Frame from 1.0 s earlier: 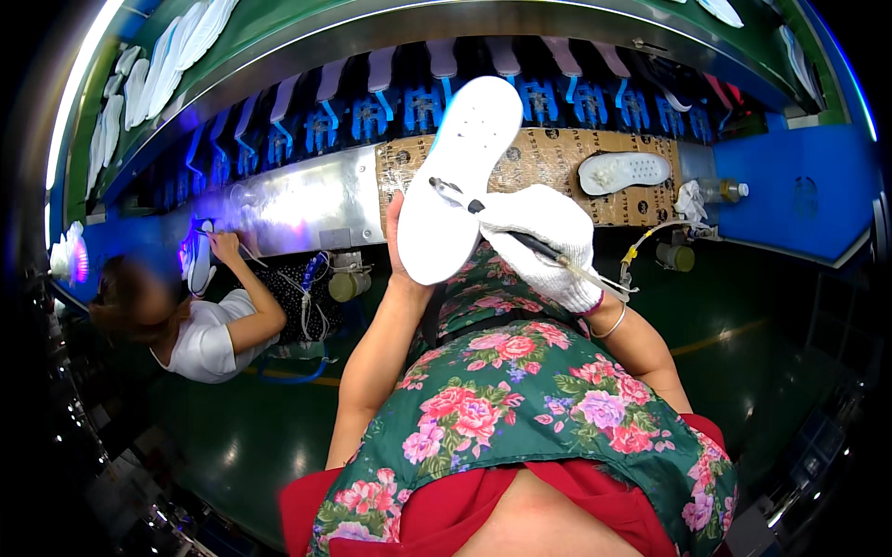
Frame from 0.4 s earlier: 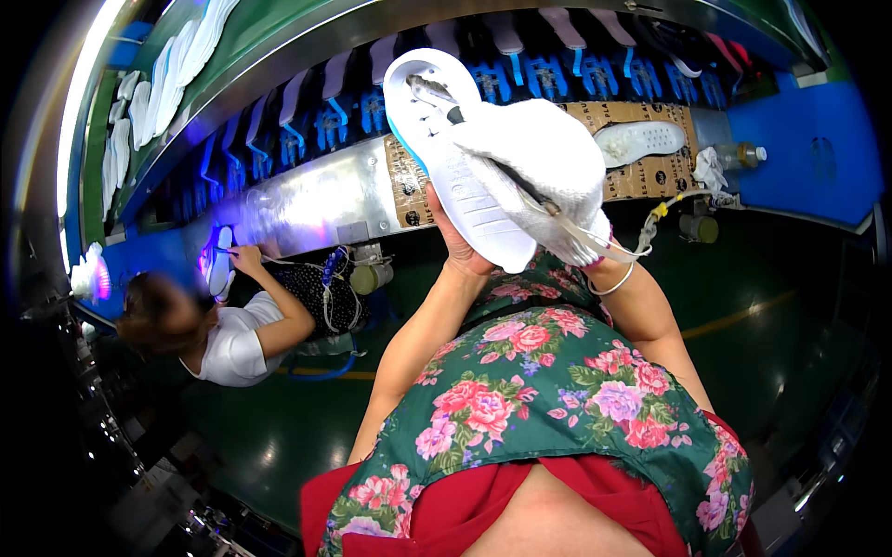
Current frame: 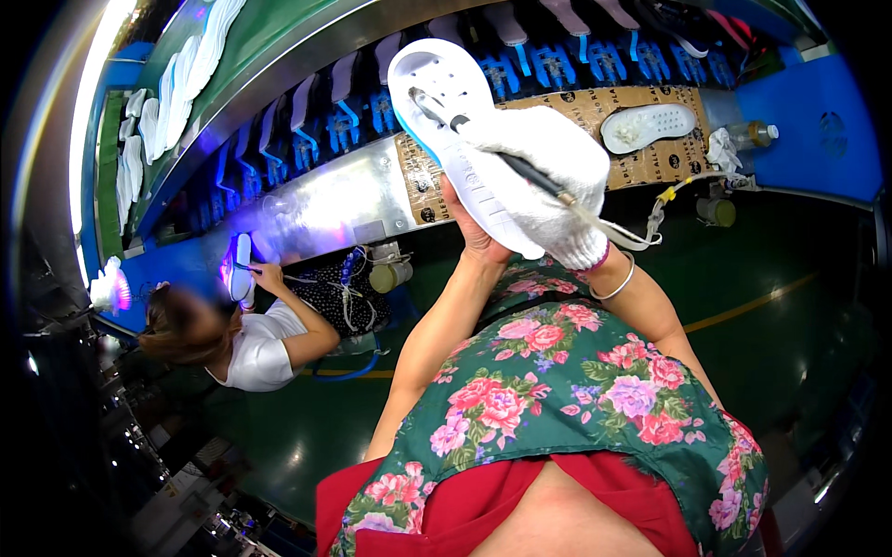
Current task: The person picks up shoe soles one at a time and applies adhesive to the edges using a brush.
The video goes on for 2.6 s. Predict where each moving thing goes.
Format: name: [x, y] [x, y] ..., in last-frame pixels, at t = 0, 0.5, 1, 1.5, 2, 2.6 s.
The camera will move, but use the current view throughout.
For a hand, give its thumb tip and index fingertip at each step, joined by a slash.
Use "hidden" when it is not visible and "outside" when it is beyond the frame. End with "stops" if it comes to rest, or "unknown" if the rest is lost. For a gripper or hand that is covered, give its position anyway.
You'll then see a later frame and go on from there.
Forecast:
white shoe sole with blue trim: [460, 149] [455, 141] [421, 137] [403, 139] [409, 118] [441, 117]
adhesive brush with feed tube: [507, 159] [491, 199] [491, 189] [480, 243] [496, 216] [505, 252]
left hand: [436, 175]/[486, 139] [423, 167]/[478, 128] [381, 170]/[442, 115] [370, 167]/[449, 117] [360, 156]/[449, 115] [361, 132]/[466, 108]
right hand: [477, 182]/[469, 154] [476, 192]/[463, 166] [475, 203]/[463, 177] [465, 236]/[448, 222] [472, 231]/[461, 218] [482, 261]/[472, 251]

